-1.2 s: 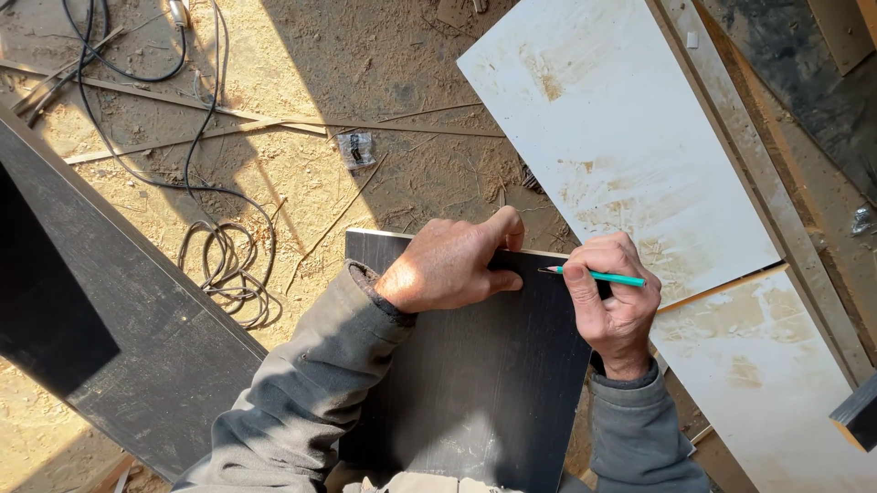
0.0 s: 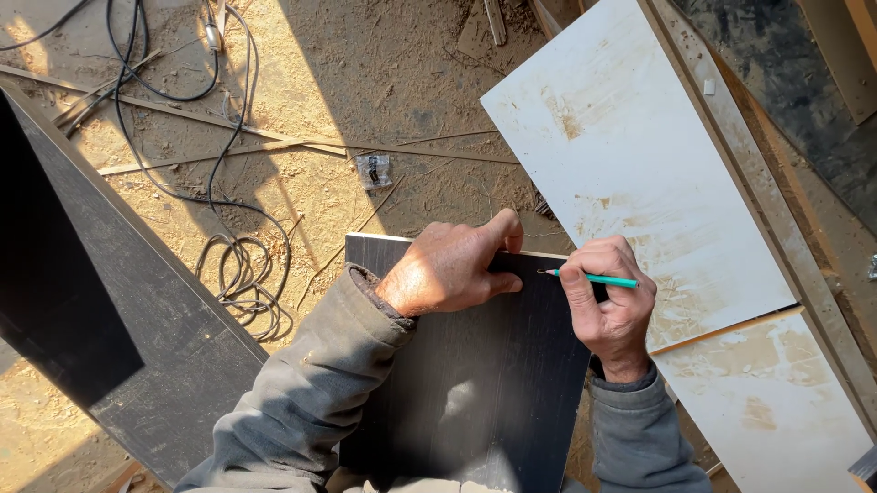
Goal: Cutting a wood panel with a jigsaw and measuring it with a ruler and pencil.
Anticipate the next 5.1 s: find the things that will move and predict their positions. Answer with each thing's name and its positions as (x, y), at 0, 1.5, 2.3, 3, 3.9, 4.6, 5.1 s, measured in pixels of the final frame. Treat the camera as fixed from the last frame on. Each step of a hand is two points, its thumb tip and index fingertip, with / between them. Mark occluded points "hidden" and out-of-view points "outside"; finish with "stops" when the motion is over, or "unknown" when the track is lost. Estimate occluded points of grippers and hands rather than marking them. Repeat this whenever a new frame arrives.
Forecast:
square black wood panel: (459, 377) outside outside outside outside hidden hidden
green pencil: (592, 278) outside outside outside outside outside outside
left hand: (517, 286)/(507, 242) outside outside outside outside unknown
right hand: (564, 259)/(575, 266) outside outside outside unknown

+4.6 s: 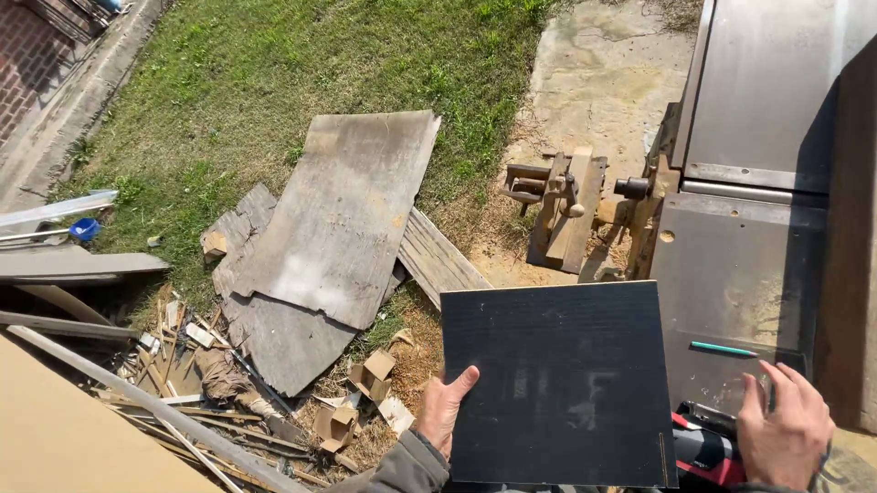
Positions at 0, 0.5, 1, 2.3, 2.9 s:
square black wood panel: (556, 383) (632, 306) (637, 290) (736, 465) (756, 486)
black, gray and red electric jigsaw: (713, 449) (721, 460) (729, 472) outside outside
left hand: (472, 370)/(470, 373) (548, 268)/(550, 275) (569, 241)/(570, 249) (711, 384)/(731, 358) outside

